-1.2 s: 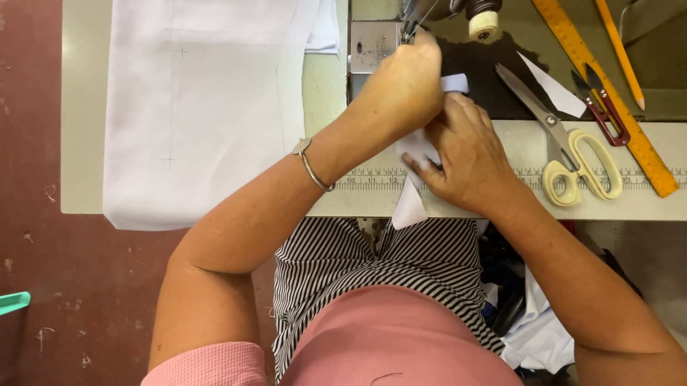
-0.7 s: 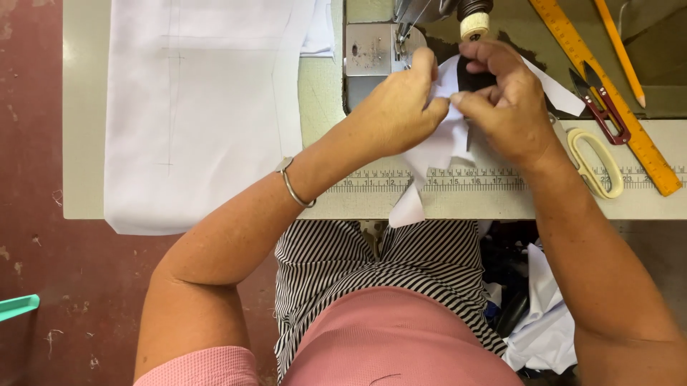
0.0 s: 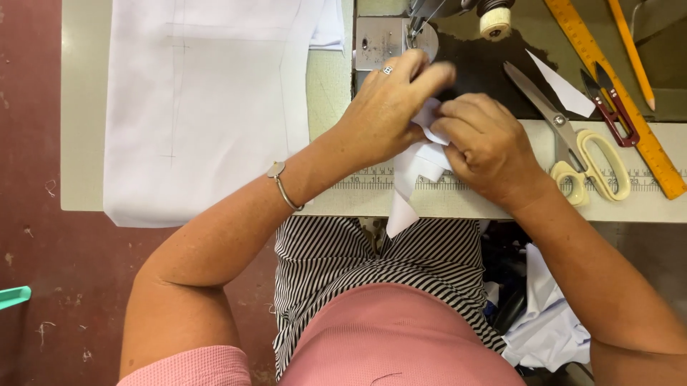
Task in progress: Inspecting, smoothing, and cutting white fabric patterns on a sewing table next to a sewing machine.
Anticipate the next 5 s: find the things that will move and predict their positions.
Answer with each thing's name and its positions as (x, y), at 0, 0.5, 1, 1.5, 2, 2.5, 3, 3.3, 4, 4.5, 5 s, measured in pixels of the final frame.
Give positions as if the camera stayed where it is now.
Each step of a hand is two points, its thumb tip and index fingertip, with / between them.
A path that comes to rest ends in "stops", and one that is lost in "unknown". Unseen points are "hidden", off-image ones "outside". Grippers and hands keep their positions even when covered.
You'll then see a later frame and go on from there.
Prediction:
small white fabric piece: (425, 150) (422, 152) (439, 127) (439, 145) (436, 153) (461, 136) (433, 183) (432, 182) (453, 176) (427, 205) (452, 197)
left hand: (429, 124)/(437, 86) (411, 106)/(418, 104) (435, 105)/(441, 78) (415, 124)/(438, 124) (410, 123)/(415, 141) (428, 153)/(444, 139) (429, 177)/(424, 186) (438, 165)/(437, 171) (432, 202)/(414, 208) (429, 191)/(434, 202) (436, 203)/(442, 175)
right hand: (448, 128)/(436, 127) (439, 154)/(434, 136) (450, 122)/(458, 96) (465, 142)/(464, 133) (510, 171)/(475, 124) (483, 126)/(495, 115) (458, 179)/(457, 173) (449, 198)/(443, 184) (476, 167)/(487, 163) (460, 208)/(434, 199) (458, 190)/(465, 174)

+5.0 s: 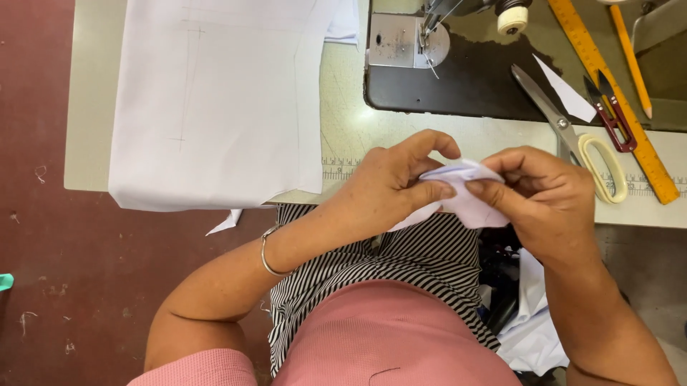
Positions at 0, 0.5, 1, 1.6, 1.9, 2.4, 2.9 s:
small white fabric piece: (464, 191) (445, 186) (443, 155) (439, 146) (471, 182) (486, 186) (474, 207)
left hand: (449, 195)/(456, 168) (437, 191)/(436, 197) (437, 162)/(450, 154) (422, 145)/(435, 142) (445, 203)/(459, 172) (469, 223)/(473, 196) (467, 226)/(478, 183)
right hand: (469, 184)/(477, 169) (470, 164)/(467, 165) (448, 201)/(436, 178) (451, 209)/(440, 191) (467, 202)/(455, 189) (478, 215)/(469, 181) (467, 234)/(476, 202)

